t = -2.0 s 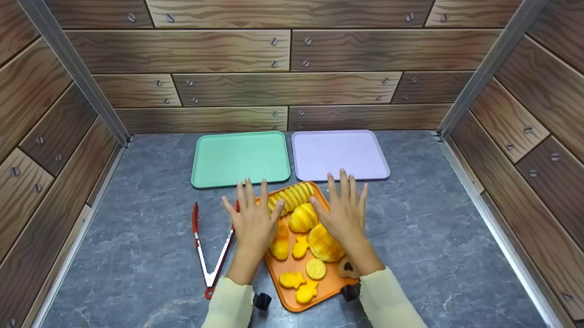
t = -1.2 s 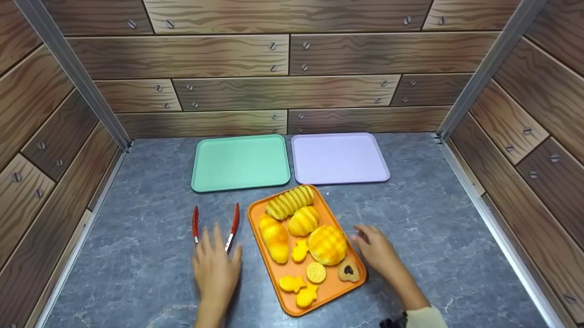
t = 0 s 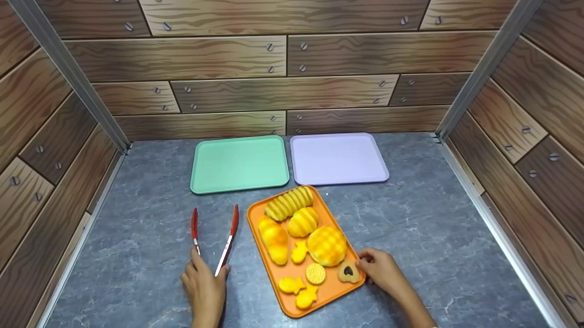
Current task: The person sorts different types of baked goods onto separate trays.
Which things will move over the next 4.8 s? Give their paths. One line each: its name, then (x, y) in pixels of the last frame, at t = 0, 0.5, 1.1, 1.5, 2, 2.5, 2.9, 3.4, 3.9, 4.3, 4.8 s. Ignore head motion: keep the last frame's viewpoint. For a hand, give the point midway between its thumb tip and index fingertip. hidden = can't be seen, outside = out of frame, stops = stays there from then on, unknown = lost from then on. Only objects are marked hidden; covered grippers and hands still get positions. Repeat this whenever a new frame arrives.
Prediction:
red-tipped metal tongs: (212, 253) (206, 252) (205, 251) (211, 249) (223, 258) (234, 271) (240, 280) (242, 278) (237, 278) (240, 276) (244, 271)
left hand: (221, 259) (214, 258) (214, 255) (220, 255) (230, 264) (241, 274) (246, 285) (248, 286) (242, 288) (249, 281) (251, 278)

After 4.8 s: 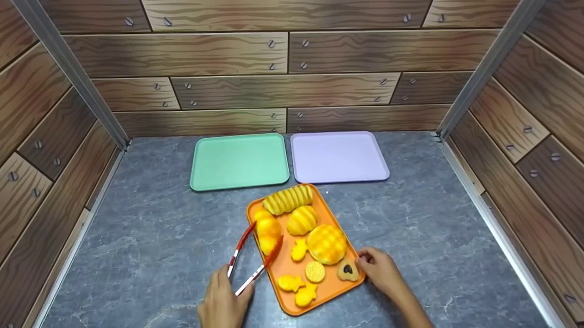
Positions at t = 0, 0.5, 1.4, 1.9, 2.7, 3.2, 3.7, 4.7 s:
red-tipped metal tongs: (244, 269) (241, 269) (243, 254) (243, 253) (270, 223) (280, 208) (297, 183) (327, 171)
long golden croissant: (267, 231) (266, 229) (268, 215) (269, 215) (301, 189) (313, 175) (324, 161) (350, 156)
left hand: (251, 276) (247, 277) (248, 263) (248, 263) (278, 229) (291, 208) (304, 188) (335, 180)

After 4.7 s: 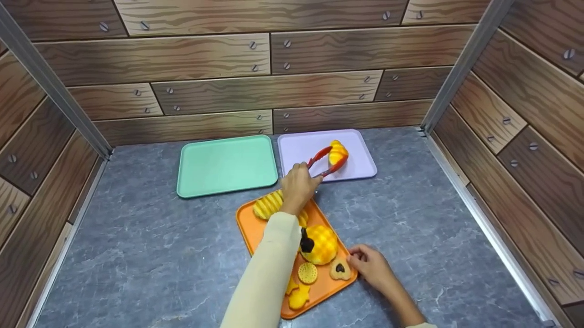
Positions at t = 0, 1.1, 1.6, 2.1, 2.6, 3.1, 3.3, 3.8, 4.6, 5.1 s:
red-tipped metal tongs: (315, 171) (311, 177) (315, 197) (301, 210) (265, 225) (235, 230) (228, 232) (228, 235) (237, 229) (237, 229)
left hand: (323, 179) (319, 183) (322, 198) (305, 216) (272, 229) (246, 235) (239, 237) (237, 240) (247, 233) (249, 233)

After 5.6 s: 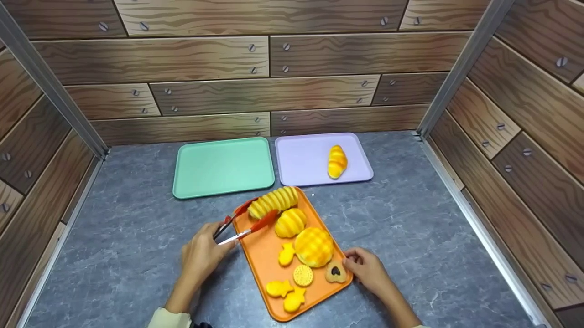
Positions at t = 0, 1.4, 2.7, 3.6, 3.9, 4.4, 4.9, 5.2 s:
red-tipped metal tongs: (230, 231) (261, 191) (275, 164) (271, 173) (263, 188) (255, 218) (238, 241) (241, 247)
ridged oblong bread loaf: (273, 203) (296, 167) (299, 146) stops
left hand: (242, 234) (270, 195) (284, 173) (280, 178) (273, 192) (265, 222) (251, 245) (252, 251)

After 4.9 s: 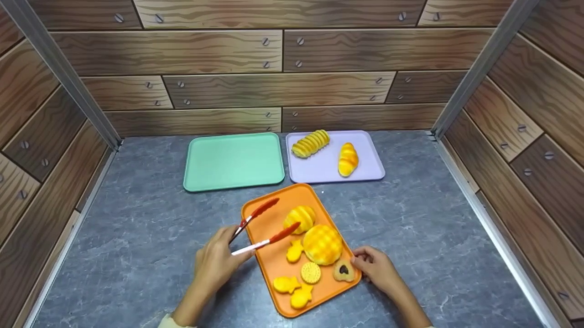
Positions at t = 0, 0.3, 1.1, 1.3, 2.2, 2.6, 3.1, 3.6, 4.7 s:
red-tipped metal tongs: (246, 236) (250, 242) (257, 238) (257, 238) (259, 223) (266, 209) (277, 193) (290, 183) (301, 176)
small plump striped roll: (299, 220) (299, 220) (299, 219) (299, 219) (298, 202) (305, 189) (312, 174) (319, 166) (328, 159)
left hand: (259, 240) (260, 246) (268, 240) (268, 241) (269, 227) (277, 212) (289, 197) (298, 189) (310, 183)

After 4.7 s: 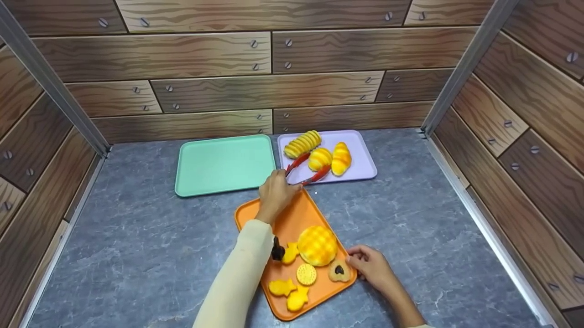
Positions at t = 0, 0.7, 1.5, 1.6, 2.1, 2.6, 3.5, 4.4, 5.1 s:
red-tipped metal tongs: (294, 178) (295, 183) (288, 213) (284, 219) (273, 250) (273, 259) (276, 253) (261, 212) (267, 192)
round crosshatched bun: (317, 246) (317, 246) (317, 246) (317, 246) (317, 246) (317, 246) (319, 239) (296, 192) (296, 176)
left hand: (303, 184) (302, 188) (295, 218) (292, 224) (281, 254) (281, 261) (282, 255) (270, 216) (277, 198)

